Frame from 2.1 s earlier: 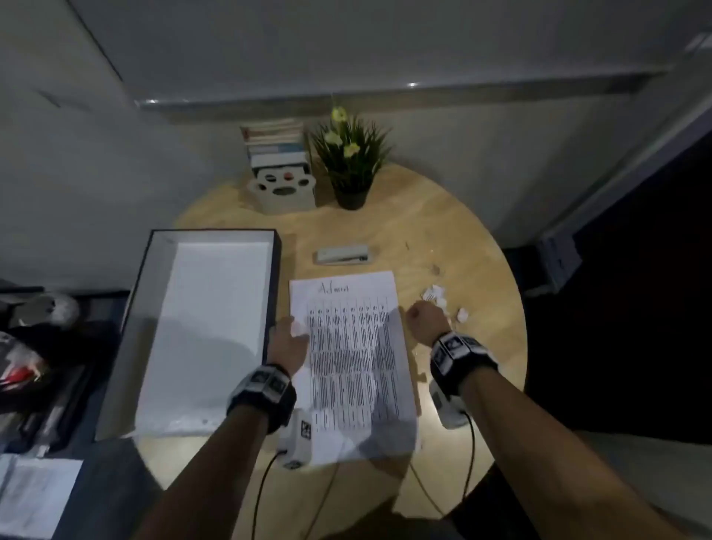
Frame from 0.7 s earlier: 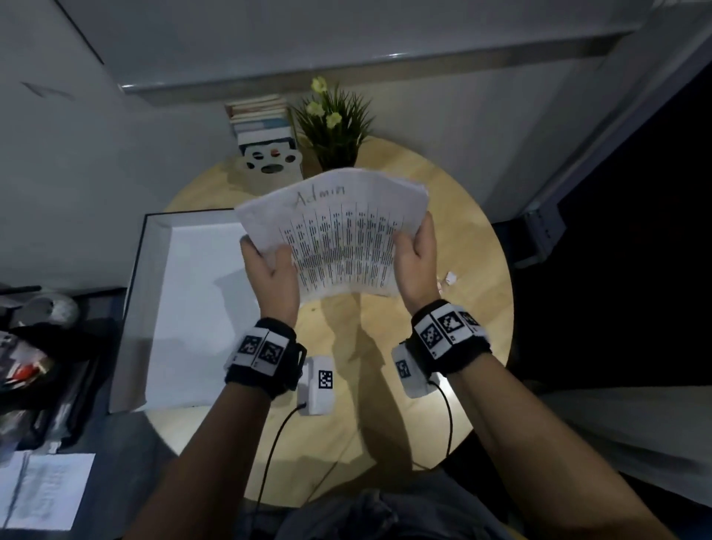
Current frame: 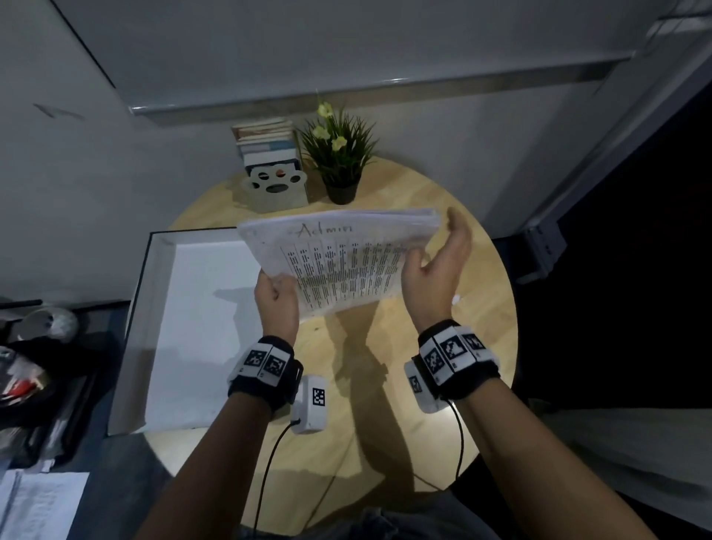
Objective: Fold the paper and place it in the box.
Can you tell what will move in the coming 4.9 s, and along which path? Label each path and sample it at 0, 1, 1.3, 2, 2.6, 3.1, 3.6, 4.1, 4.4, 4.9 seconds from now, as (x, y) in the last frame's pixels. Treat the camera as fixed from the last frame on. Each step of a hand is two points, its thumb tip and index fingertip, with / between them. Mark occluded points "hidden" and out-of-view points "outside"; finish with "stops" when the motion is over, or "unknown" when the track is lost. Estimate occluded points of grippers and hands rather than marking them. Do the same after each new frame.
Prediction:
printed paper sheets: (343, 259) (344, 267) (353, 269) (351, 287) (363, 302) (356, 302) (286, 342) (291, 341) (312, 337) (331, 364)
grey stapler: hidden hidden hidden hidden hidden hidden (338, 244) (337, 229) (359, 215) (355, 244)
left hand: (289, 278)/(287, 262) (302, 247)/(263, 195) (326, 229)/(333, 212) (258, 255)/(272, 244) (288, 236)/(294, 218) (287, 248)/(298, 266) (229, 310)/(238, 327) (236, 309)/(244, 327) (274, 300)/(280, 317) (304, 310)/(309, 318)
right hand: (416, 247)/(440, 214) (410, 222)/(393, 210) (406, 229)/(389, 215) (441, 222)/(416, 208) (361, 236)/(338, 236) (355, 210)/(351, 220) (369, 234)/(366, 224) (337, 242)/(346, 229) (346, 188)/(344, 198) (350, 204)/(350, 239)

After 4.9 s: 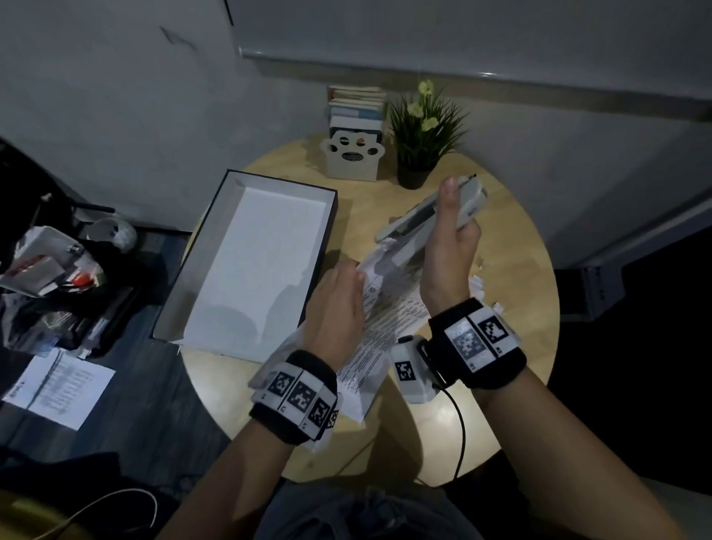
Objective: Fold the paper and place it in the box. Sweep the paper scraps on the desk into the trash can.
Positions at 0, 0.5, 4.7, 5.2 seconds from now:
printed paper sheets: (373, 328) (380, 332) (248, 266) (248, 266)
grey stapler: (432, 219) (438, 229) (402, 237) (402, 237)
bunch of paper scraps: (472, 360) (472, 360) (472, 360) (486, 355)

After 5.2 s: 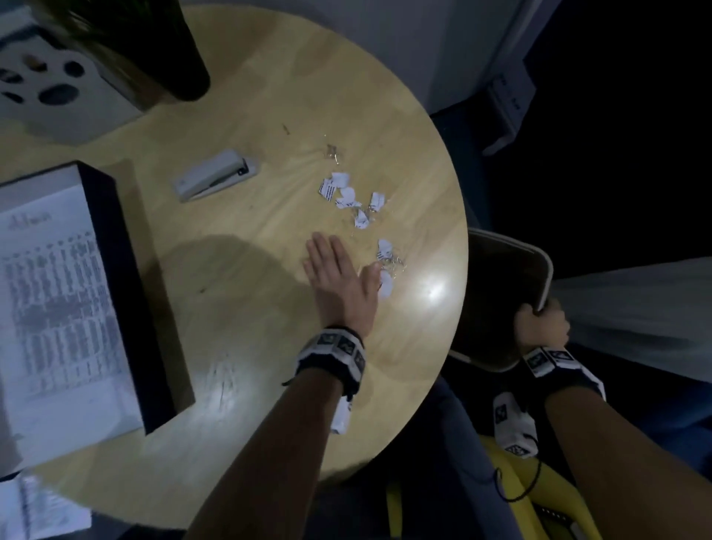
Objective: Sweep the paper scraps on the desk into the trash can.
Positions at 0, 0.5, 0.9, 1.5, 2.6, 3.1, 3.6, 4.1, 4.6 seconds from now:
small trash can: (503, 298) (494, 297) (496, 294) (496, 295) (500, 301) (492, 315) (495, 291) (489, 279) (489, 271)
bunch of paper scraps: (350, 198) (350, 198) (350, 198) (350, 198) (350, 198) (350, 198) (353, 198) (400, 220) (411, 245)
bunch of paper scraps: (385, 267) (397, 275) (397, 275) (420, 261) hidden hidden hidden hidden hidden
left hand: (372, 258)/(336, 244) (349, 271)/(315, 264) (349, 274)/(312, 257) (433, 269)/(398, 252) (524, 355)/(510, 343) (384, 286)/(344, 261) (356, 220)/(349, 198) (413, 238)/(396, 205) (331, 140)/(307, 116)
right hand: (530, 309)/(541, 304) (517, 307)/(520, 305) (521, 307)/(526, 304) (530, 297)/(536, 299) (539, 315)/(545, 313) (529, 322)/(533, 317) (532, 293)/(536, 291) (514, 277)/(521, 279) (508, 266)/(514, 267)

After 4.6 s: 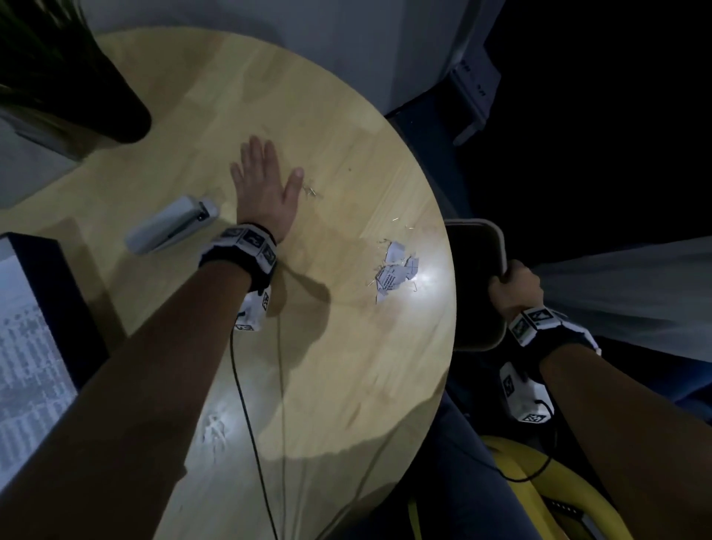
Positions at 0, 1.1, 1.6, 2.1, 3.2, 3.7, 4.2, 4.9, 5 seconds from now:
small trash can: (476, 284) (472, 279) (476, 281) (477, 293) (480, 307) (479, 318) (487, 286) (490, 275) (490, 277)
bunch of paper scraps: (395, 271) (395, 271) (395, 271) (395, 271) (395, 271) (478, 307) (474, 321) stops
left hand: (294, 170)/(265, 144) (430, 253)/(419, 208) (305, 191)/(263, 174) (319, 189)/(287, 164) (263, 242)/(233, 223) (445, 285)/(417, 248) (411, 236)/(377, 210) (302, 277)/(261, 267) (339, 278)/(296, 264)
right hand: (495, 278)/(501, 276) (493, 273)/(498, 274) (501, 277)/(506, 273) (501, 290)/(504, 281) (508, 304)/(510, 301) (503, 314)/(505, 310) (524, 286)/(525, 282) (528, 277)/(529, 271) (527, 279)/(528, 273)

